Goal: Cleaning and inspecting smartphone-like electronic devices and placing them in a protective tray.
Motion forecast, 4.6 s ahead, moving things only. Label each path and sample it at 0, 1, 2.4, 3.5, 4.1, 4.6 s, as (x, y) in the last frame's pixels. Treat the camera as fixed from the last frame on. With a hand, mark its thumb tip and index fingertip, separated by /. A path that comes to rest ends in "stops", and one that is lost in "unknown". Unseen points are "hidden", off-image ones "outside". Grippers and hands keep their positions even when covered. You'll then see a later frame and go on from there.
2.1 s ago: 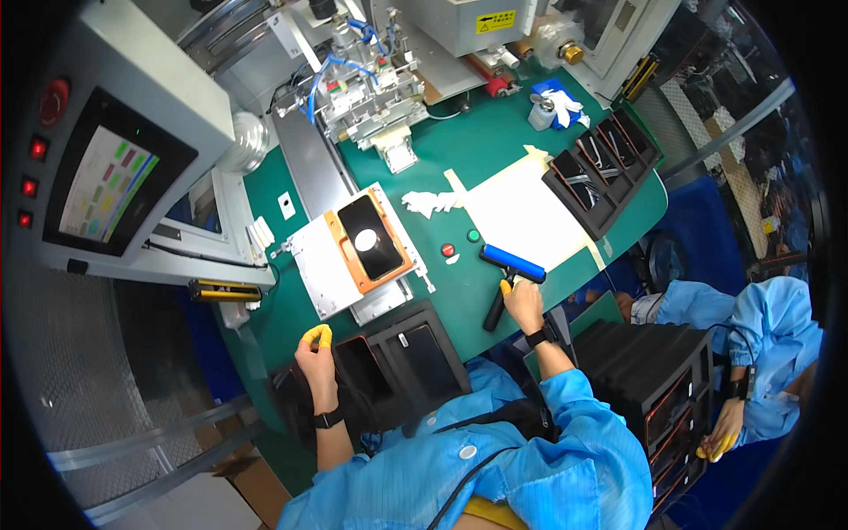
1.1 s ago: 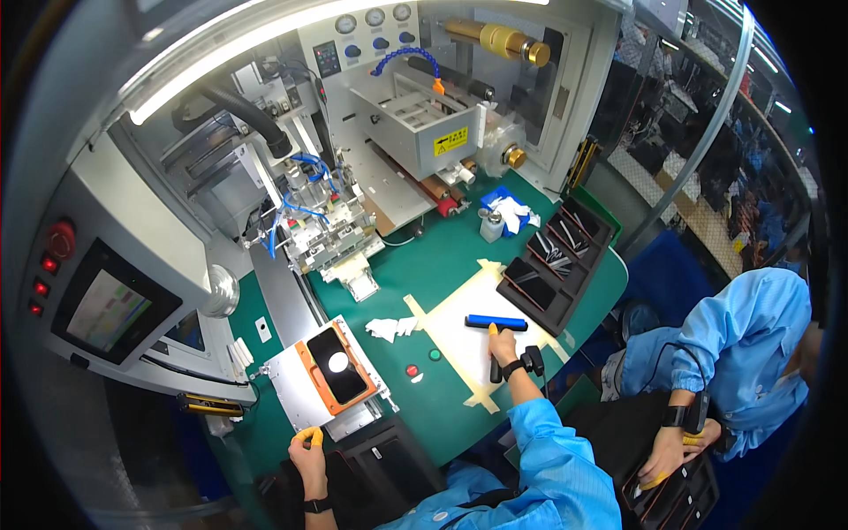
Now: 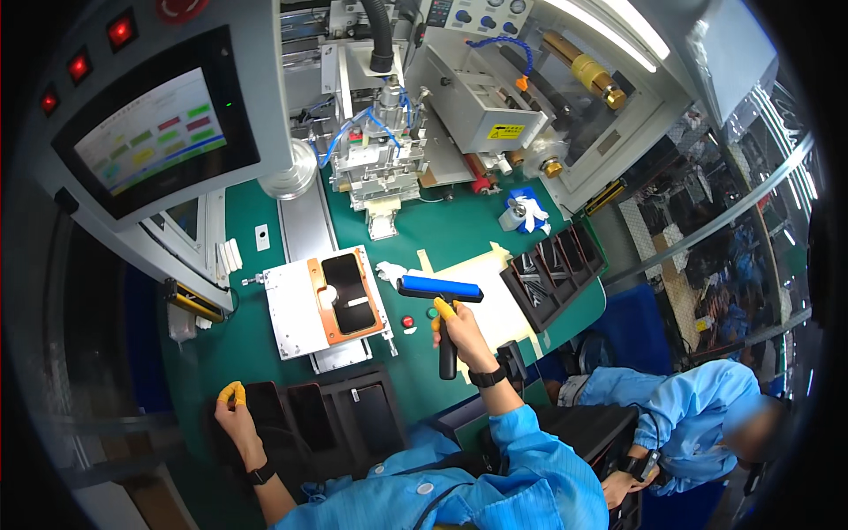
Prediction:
blue roller with black handle: (443, 305) (390, 271) (474, 345) (454, 360) stops
orange-edged smartphone: (311, 416) (311, 416) (311, 416) (314, 414) (350, 394) (397, 295)
left hand: (239, 389)/(235, 384) (244, 395)/(240, 388) (230, 390)/(225, 384) (124, 504)/(116, 501) (287, 350)/(283, 342) (339, 301)/(323, 301)
right hand: (438, 301)/(438, 311) (382, 260)/(385, 274) (470, 339)/(470, 345) (337, 418)/(339, 407) (383, 396)/(381, 384) (420, 293)/(420, 281)

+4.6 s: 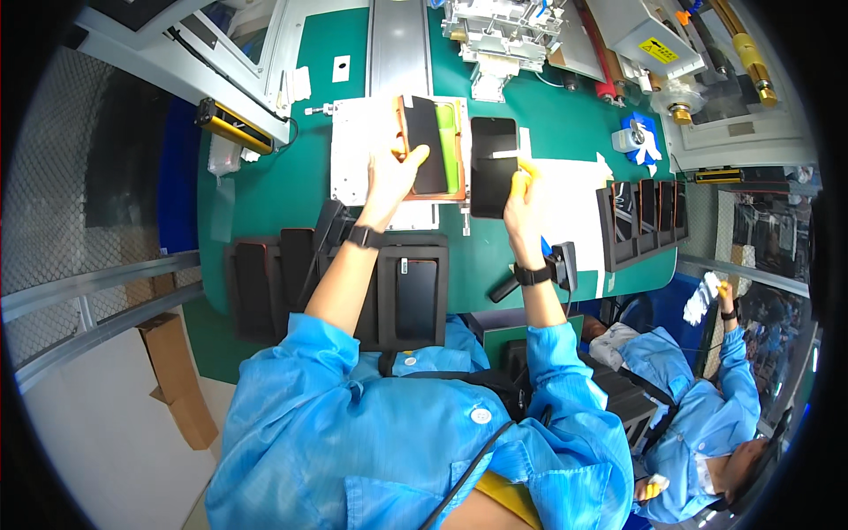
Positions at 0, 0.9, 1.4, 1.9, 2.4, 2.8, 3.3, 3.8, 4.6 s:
blue roller with black handle: (527, 265) (539, 253) (451, 147) (452, 156) (451, 147) (547, 227) (580, 231) (557, 228) (479, 216)
orange-edged smartphone: (424, 143) (334, 218) (306, 244) (298, 258) (309, 258) (331, 247) (347, 246) (364, 240) (330, 288)
orange-edged smartphone: (494, 167) (433, 146) stops
left hand: (420, 153)/(400, 149) (325, 229)/(318, 208) (305, 256)/(296, 238) (298, 269)/(289, 251) (307, 270)/(297, 250) (323, 257)/(314, 235) (325, 243)/(327, 222) (326, 244)/(328, 222) (317, 295)/(315, 281)
right hand: (517, 174)/(521, 162) (539, 249)/(536, 255) (457, 148)/(455, 159) (459, 159)/(460, 170) (451, 146)/(453, 162) (545, 219)/(540, 229) (576, 223)/(569, 232) (554, 226)/(548, 232) (477, 218)/(478, 229)

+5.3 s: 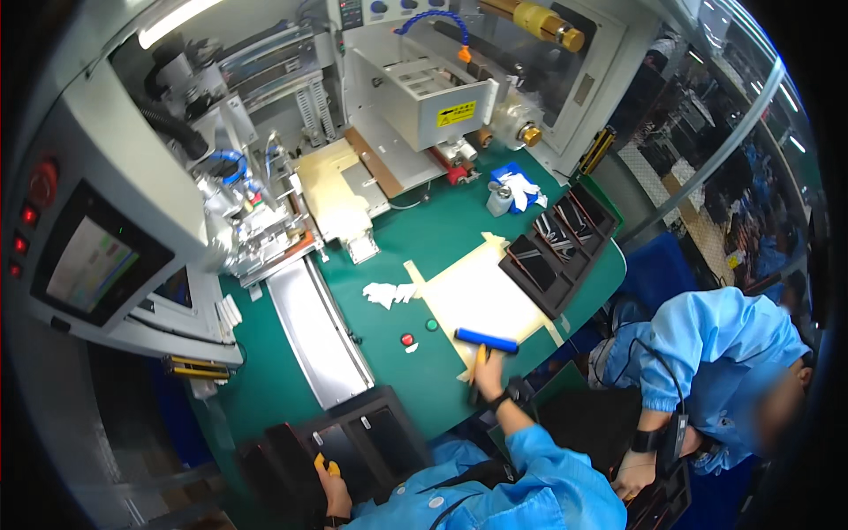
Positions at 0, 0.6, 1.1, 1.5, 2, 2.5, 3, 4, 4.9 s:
blue roller with black handle: (485, 347) (478, 350) (488, 339) (488, 339) (488, 339) (488, 339) (488, 339) (489, 343) (344, 286)
orange-edged smartphone: (344, 460) (337, 463) (320, 468) stops
orange-edged smartphone: (328, 331) (328, 331) (328, 331) (328, 331) (328, 331) (330, 327) (268, 405) (276, 410) (265, 431)
orange-edged smartphone: (292, 457) (292, 457) (292, 457) (285, 456) (314, 457) (383, 344) (331, 325) (325, 332) (325, 332)
left hand: (333, 465)/(323, 453) (354, 465)/(317, 459) (300, 473)/(296, 461) (247, 489)/(243, 477) (283, 391)/(280, 384) (333, 336)/(322, 338) (267, 416)/(262, 400) (273, 423)/(274, 407) (261, 447)/(267, 426)
right hand: (480, 347)/(480, 348) (470, 348)/(471, 357) (340, 434)/(334, 427) (312, 447)/(308, 440) (329, 451)/(332, 444) (421, 334)/(417, 321) (365, 313)/(358, 297) (483, 345)/(495, 356) (336, 283)/(351, 296)

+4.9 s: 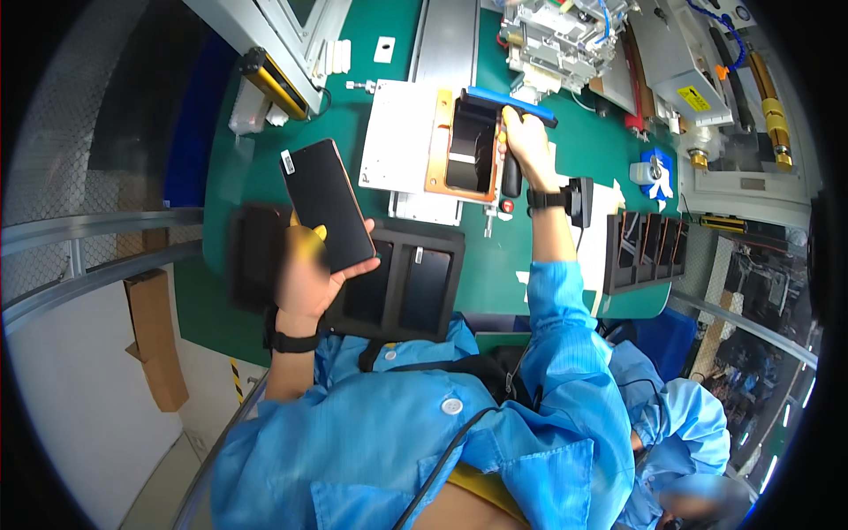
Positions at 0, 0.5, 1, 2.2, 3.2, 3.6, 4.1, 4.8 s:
blue roller with black handle: (510, 119) (554, 230) (561, 252) (538, 261) stops
orange-edged smartphone: (329, 205) (351, 194) (403, 196) (391, 215) (311, 249) stops
orange-edged smartphone: (472, 146) (472, 146) (472, 146) (472, 146) (472, 146) (472, 146) (470, 144) (379, 185)
orange-edged smartphone: (258, 248) (258, 248) (258, 248) (258, 248) (250, 245) (290, 239) (513, 194) (469, 145)
left hand: (306, 222)/(325, 199) (341, 213)/(344, 182) (417, 252)/(377, 174) (408, 270)/(375, 200) (267, 295)/(265, 281) (286, 209)/(286, 196) (450, 151)/(429, 145) (363, 192)/(357, 161)
right hand: (504, 110)/(502, 132) (551, 230)/(550, 236) (558, 247)/(554, 255) (532, 258)/(534, 261) (277, 242)/(280, 238) (296, 251)/(305, 245) (518, 200)/(529, 194) (519, 198)/(523, 200)

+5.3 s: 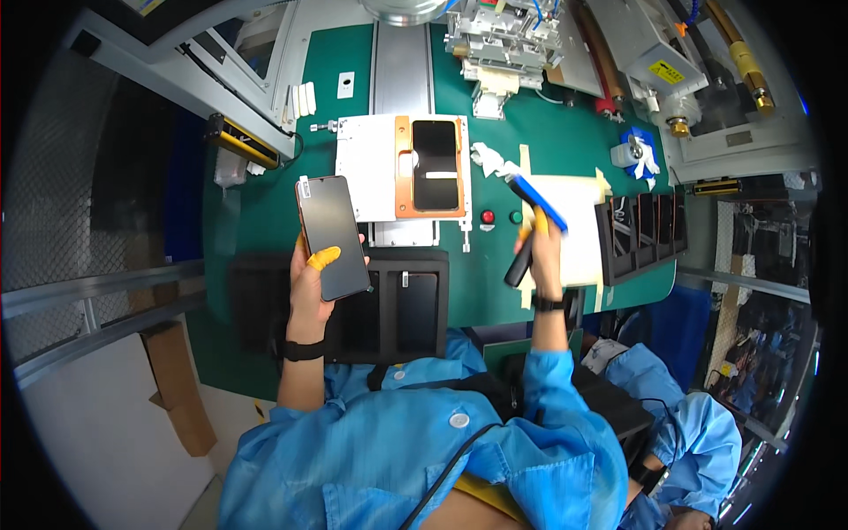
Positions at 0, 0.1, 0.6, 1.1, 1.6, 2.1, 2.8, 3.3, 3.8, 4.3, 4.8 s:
blue roller with black handle: (535, 216) (489, 154) (475, 144) (505, 227) (575, 241) (548, 258) (540, 264) stops
orange-edged smartphone: (359, 319) (359, 319) (359, 319) (359, 319) (359, 319) (359, 319) (407, 316) (358, 302) (367, 294) stops
orange-edged smartphone: (301, 286) (301, 286) (301, 286) (301, 286) hidden hidden (349, 312) (302, 305) (321, 300) stops
orange-edged smartphone: (333, 237) (326, 244) (312, 256) (323, 258) (361, 238) (313, 268) (238, 300) hidden hidden hidden hidden
orange-edged smartphone: (664, 221) (664, 221) (664, 221) (664, 221) (664, 221) (664, 221) (664, 221) (664, 221) (664, 221) (669, 227) (607, 268)
black foam tray: (339, 309) (339, 309) (339, 309) (339, 309) (339, 309) (339, 309) (366, 304) (339, 299) (362, 295) stops
black foam tray: (640, 235) (640, 235) (640, 235) (640, 235) (640, 235) (640, 235) (640, 235) (640, 235) (647, 233) (648, 236) (540, 274)
left hand: (337, 251)/(326, 217) (332, 255)/(321, 222) (315, 272)/(305, 243) (318, 266)/(309, 238) (305, 237)/(338, 213) (280, 260)/(288, 244) (228, 293)/(222, 285) (256, 306)/(243, 296) (299, 285)/(294, 269) (546, 287)/(553, 279) (470, 295)/(467, 252)
right hand: (529, 209)/(521, 214) (490, 152)/(486, 167) (464, 145)/(470, 165) (508, 237)/(508, 239) (570, 234)/(565, 244) (542, 250)/(537, 261) (501, 303)/(515, 292) (455, 288)/(470, 275) (596, 257)/(602, 254) (600, 259)/(611, 257) (620, 267)/(616, 275)

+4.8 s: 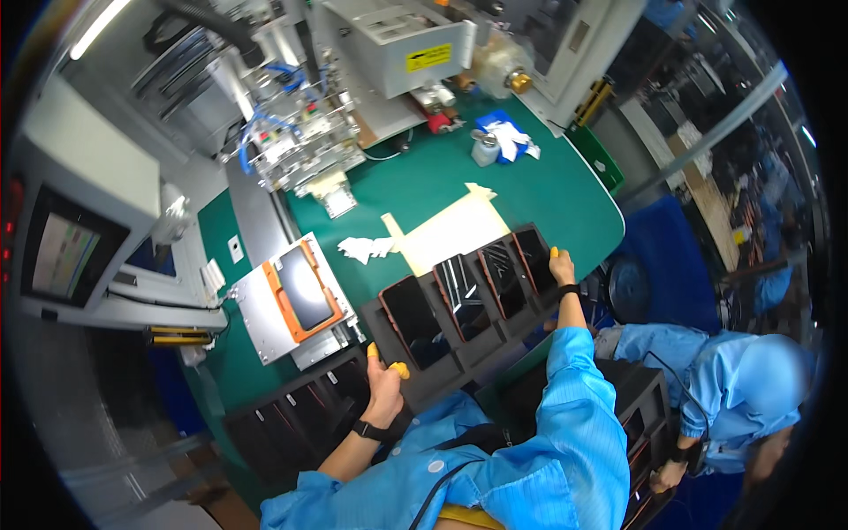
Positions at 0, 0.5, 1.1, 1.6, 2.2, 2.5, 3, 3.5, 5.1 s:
blue roller with black handle: (456, 305) (456, 305) (456, 305) (456, 305) (456, 305) (456, 305) (456, 305) (472, 283) (484, 247)
orange-edged smartphone: (303, 288) (303, 288) (303, 288) (297, 287) (267, 367) (255, 418) (268, 396) (267, 398) (284, 394)
orange-edged smartphone: (534, 258) (455, 349) (350, 399) (343, 390) (331, 259) (298, 283) (298, 291) stops
black foam tray: (464, 311) (366, 400) (305, 421) stops
left hand: (400, 370)/(381, 336) (284, 441)/(272, 415) (247, 450)/(236, 436) (297, 291)/(291, 294) (279, 359)/(278, 345) (269, 416)/(264, 395) (269, 395)/(269, 373) (262, 397)/(276, 378) (265, 390)/(284, 367)
right hand: (553, 245)/(557, 253) (494, 329)/(490, 327) (386, 383)/(383, 366) (372, 382)/(370, 369) (347, 257)/(345, 247) (320, 264)/(324, 259) (365, 290)/(371, 286) (465, 276)/(463, 283) (473, 247)/(477, 261)

